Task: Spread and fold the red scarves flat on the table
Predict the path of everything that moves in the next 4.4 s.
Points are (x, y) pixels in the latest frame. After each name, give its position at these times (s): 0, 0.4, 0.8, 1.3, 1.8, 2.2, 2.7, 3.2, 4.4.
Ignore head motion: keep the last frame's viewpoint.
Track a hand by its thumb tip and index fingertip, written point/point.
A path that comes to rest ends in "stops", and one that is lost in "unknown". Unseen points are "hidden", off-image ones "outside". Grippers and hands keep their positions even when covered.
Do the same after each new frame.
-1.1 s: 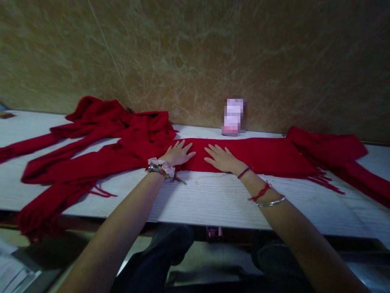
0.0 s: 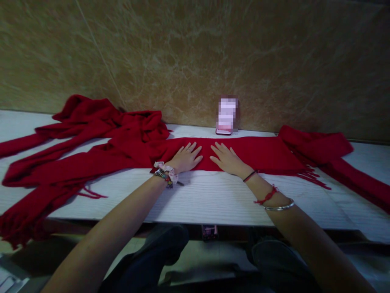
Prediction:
left hand: (202, 157)/(201, 147) (201, 156)/(200, 147) (202, 156)/(201, 147) (201, 156)/(200, 147) (208, 170)/(201, 150) (209, 169)/(201, 150) (210, 167)/(202, 149) (207, 171)/(200, 150) (181, 146)/(184, 141)
right hand: (211, 157)/(211, 146) (223, 157)/(222, 145) (221, 159)/(220, 149) (230, 160)/(231, 150) (220, 161)/(221, 150) (217, 161)/(218, 150) (232, 153)/(229, 147) (225, 159)/(220, 151) (216, 163)/(211, 159)

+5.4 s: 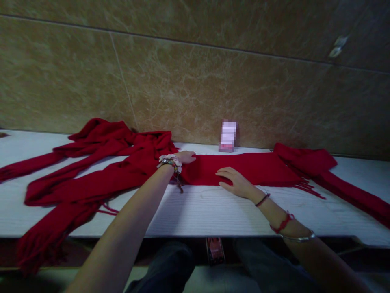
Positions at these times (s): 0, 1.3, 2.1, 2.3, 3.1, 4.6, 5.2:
right hand: (220, 183)/(214, 175) (215, 189)/(209, 184) (216, 186)/(209, 180) (218, 181)/(207, 179) (214, 179)/(208, 178) (210, 180)/(207, 170) (215, 176)/(214, 167)

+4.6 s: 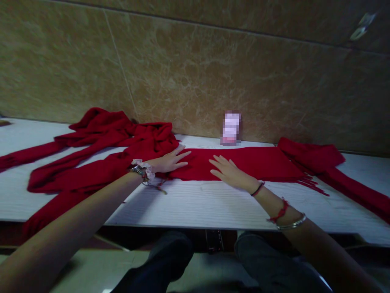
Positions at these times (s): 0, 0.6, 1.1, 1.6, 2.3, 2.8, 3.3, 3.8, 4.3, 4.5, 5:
red fringed scarf: (201, 164) (209, 163) (211, 163) (209, 163) (214, 164) (215, 163) (214, 163) (215, 164) (217, 164) (211, 164) (204, 163)
left hand: (186, 163)/(190, 154) (203, 161)/(203, 154) (203, 161)/(203, 154) (203, 161)/(203, 154) (209, 159)/(208, 152) (210, 158)/(208, 152) (209, 158)/(204, 151) (208, 159)/(203, 151) (206, 159)/(203, 151) (204, 154)/(205, 150) (205, 152)/(202, 152)
right hand: (210, 173)/(207, 163) (215, 169)/(214, 160) (218, 167)/(217, 161) (216, 171)/(213, 163) (218, 167)/(217, 158) (222, 165)/(220, 158) (219, 167)/(218, 158) (224, 158)/(225, 152) (263, 151)/(263, 145) (227, 168)/(223, 159) (212, 175)/(207, 175)

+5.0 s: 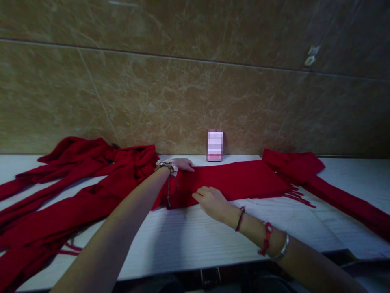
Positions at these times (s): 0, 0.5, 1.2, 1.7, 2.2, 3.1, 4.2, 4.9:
red fringed scarf: (192, 185) (190, 183) (196, 178) (235, 169) (243, 182) (234, 191) (222, 185) (219, 185)
left hand: (193, 172)/(190, 172) (191, 170)/(191, 170) (197, 158)/(200, 155) (245, 138)/(248, 137) unknown
right hand: (199, 199)/(195, 199) (194, 195)/(189, 193) (209, 185)/(205, 185) (276, 167)/(267, 165) (287, 185)/(274, 176) (283, 202)/(268, 190) (240, 183)/(236, 174) (235, 186)/(233, 176)

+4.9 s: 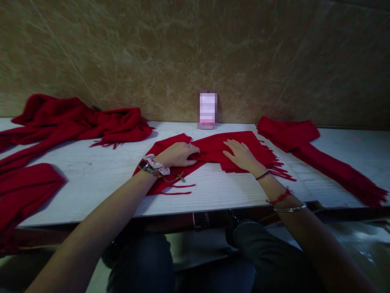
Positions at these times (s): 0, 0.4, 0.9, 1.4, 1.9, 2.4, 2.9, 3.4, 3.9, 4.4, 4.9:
red fringed scarf: (207, 151) (207, 150) (206, 151) (205, 151) (204, 152) (202, 152) (200, 156) stops
left hand: (195, 161)/(196, 156) (197, 162)/(199, 157) (196, 161)/(198, 157) (196, 161)/(199, 157) (188, 171)/(197, 154) (186, 169)/(189, 164) (169, 176)/(178, 179) (172, 177)/(177, 178) (173, 175)/(176, 178) (174, 176)/(177, 178) (172, 173)/(182, 160)
right hand: (223, 152)/(223, 143) (225, 151)/(223, 143) (216, 164)/(211, 155) (217, 162)/(213, 155) (218, 165)/(210, 158) (222, 153)/(213, 150) (223, 154)/(213, 150) (223, 163)/(211, 158) (224, 163)/(211, 158) (223, 164)/(211, 159) (216, 164)/(207, 159)

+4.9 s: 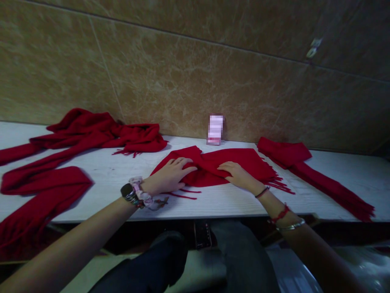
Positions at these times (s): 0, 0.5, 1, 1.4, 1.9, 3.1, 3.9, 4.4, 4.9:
red fringed scarf: (209, 168) (205, 168) (202, 166) (202, 166) (202, 168) (205, 168) (199, 167) (198, 167) (193, 167)
left hand: (186, 181)/(195, 170) (172, 163)/(170, 155) (171, 145)/(171, 138) (168, 141)/(172, 141) (169, 144)/(173, 142) (183, 163)/(184, 152) (151, 148)/(155, 141) unknown
right hand: (224, 175)/(216, 170) (213, 178)/(209, 176) (213, 177)/(209, 175) (213, 177)/(209, 174) (213, 177)/(209, 174) (211, 175)/(207, 172) (211, 175)/(207, 175) (210, 175)/(208, 173) (209, 174)/(202, 174)

